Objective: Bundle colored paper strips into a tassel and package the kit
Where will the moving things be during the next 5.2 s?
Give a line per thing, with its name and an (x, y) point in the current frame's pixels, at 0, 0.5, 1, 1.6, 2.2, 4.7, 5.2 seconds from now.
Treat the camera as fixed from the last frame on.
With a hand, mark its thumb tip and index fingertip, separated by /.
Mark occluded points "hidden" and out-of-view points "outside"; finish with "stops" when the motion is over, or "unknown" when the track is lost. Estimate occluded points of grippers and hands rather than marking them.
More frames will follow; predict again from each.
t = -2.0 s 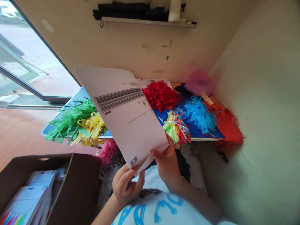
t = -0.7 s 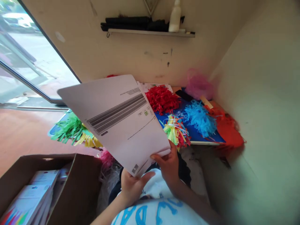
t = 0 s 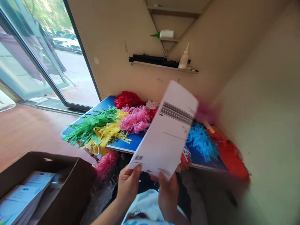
white printed packaging pouch: (166, 133) (146, 198) (172, 178) (166, 176) (165, 174) (151, 177) (146, 175)
brown paper envelope: hidden hidden hidden hidden hidden (143, 150) (153, 159)
left hand: (138, 165)/(141, 162) (157, 176)/(160, 170) (165, 166)/(168, 160) (153, 152)/(159, 155) (155, 158)/(156, 155) (135, 167)/(133, 172) (126, 170)/(129, 171)
right hand: (159, 171)/(158, 165) (153, 169)/(152, 166) (196, 157)/(192, 160) (188, 166)/(185, 164) (178, 165)/(178, 174) (172, 167)/(169, 155) (168, 155)/(166, 155)

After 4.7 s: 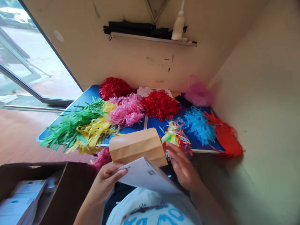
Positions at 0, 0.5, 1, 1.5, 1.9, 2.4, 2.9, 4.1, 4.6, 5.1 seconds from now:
white printed packaging pouch: (149, 178) (142, 179) (153, 187) (153, 184) (152, 178) (144, 165) (146, 162) (142, 170) (166, 134) (145, 134)
brown paper envelope: (137, 148) (148, 158) (156, 164) (154, 163) (148, 155) (147, 138) (147, 138) (136, 149) (126, 136) (125, 126)
left hand: (128, 171)/(128, 174) (116, 179)/(122, 177) (136, 183)/(140, 184) (140, 180)/(145, 179) (139, 173)/(141, 176) (137, 161)/(139, 161) (138, 162)/(141, 161) (129, 167)/(118, 167) (114, 131)/(120, 133) (127, 145)/(125, 137)
right hand: (171, 163)/(167, 151) (166, 151)/(164, 151) (164, 151)/(163, 135) (152, 151)/(150, 152) (158, 151)/(155, 154) (143, 166)/(145, 167) (144, 162)/(145, 164) (169, 179)/(167, 161) (196, 164)/(196, 159) (145, 152)/(141, 151)

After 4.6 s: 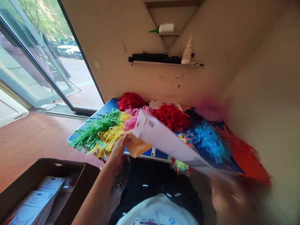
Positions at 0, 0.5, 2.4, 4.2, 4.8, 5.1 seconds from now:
white printed packaging pouch: (176, 144) (156, 143) (170, 138) (175, 171) (171, 167) (172, 173)
brown paper envelope: (137, 144) (140, 134) stops
left hand: (129, 137)/(133, 140) (139, 151)/(138, 144) (170, 156)/(174, 147) (158, 166)/(156, 153) (149, 168)/(146, 151) (150, 173)/(146, 153)
right hand: (207, 176)/(206, 171) (155, 160)/(152, 159) unknown

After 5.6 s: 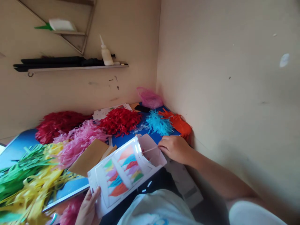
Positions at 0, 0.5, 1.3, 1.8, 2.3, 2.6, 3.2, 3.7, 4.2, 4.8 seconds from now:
white printed packaging pouch: (126, 172) (122, 171) (129, 159) (123, 185) (128, 181) (129, 180) (128, 179) (128, 174) (126, 176) (126, 179)
multicolored paper tassel bundle: hidden hidden hidden (119, 178) (122, 174) (124, 172) (127, 168) (127, 162) hidden hidden
left hand: (104, 187)/(101, 176) (106, 187)/(104, 175) (122, 186)/(120, 173) (111, 201)/(110, 188) (120, 182)/(119, 174) (119, 182)/(118, 173) (113, 179)/(111, 175) (111, 172)/(113, 166) (110, 172)/(109, 166) (109, 169)/(116, 164)
right hand: (159, 148)/(157, 148) (145, 161)/(140, 165) (147, 160)/(154, 132) (138, 170)/(134, 162) (135, 172)/(135, 164) (139, 171)/(142, 157) (139, 166)/(138, 157) (137, 161)/(135, 157) (136, 159)/(132, 152) (131, 159)/(127, 155)

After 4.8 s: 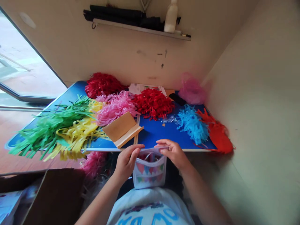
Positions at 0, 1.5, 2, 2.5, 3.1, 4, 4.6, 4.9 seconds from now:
white printed packaging pouch: (150, 167) (149, 171) (149, 175) (149, 175) (149, 178) (149, 180) (158, 175) (159, 175)
left hand: (138, 149)/(144, 147) (138, 168)/(140, 157) (137, 170)/(140, 163) (139, 167)/(147, 159) (148, 173)/(148, 167) (152, 172)/(146, 164) (153, 163)/(156, 154) (150, 162)/(154, 155)
right hand: (159, 150)/(156, 143) (163, 163)/(159, 154) (164, 164)/(160, 160) (162, 163)/(158, 161) (156, 170)/(149, 164) (153, 164)/(151, 166) (162, 170)/(167, 148) (161, 168)/(162, 155)

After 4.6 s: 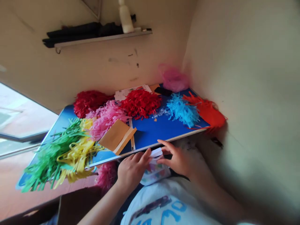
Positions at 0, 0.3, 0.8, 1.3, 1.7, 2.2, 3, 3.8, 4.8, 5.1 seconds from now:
white printed packaging pouch: (155, 167) (156, 168) (157, 171) (153, 169) (153, 164) (153, 166) (154, 170) (151, 161) (141, 160) (140, 160)
left hand: (148, 159)/(150, 150) (145, 159)/(147, 152) (149, 162)/(152, 151) (149, 164)/(155, 155) (151, 163)/(155, 157) (147, 165)/(155, 160) (151, 164)/(155, 163) (141, 159)/(144, 155) (133, 148)/(137, 147) (109, 147)/(109, 142)
right hand: (157, 162)/(157, 141) (155, 161)/(154, 149) (154, 167)/(151, 156) (154, 167)/(152, 155) (154, 168)/(153, 154) (156, 165)/(153, 153) (158, 165)/(155, 154) (152, 154)/(150, 151) (151, 142)/(150, 140) (155, 140)/(154, 131)

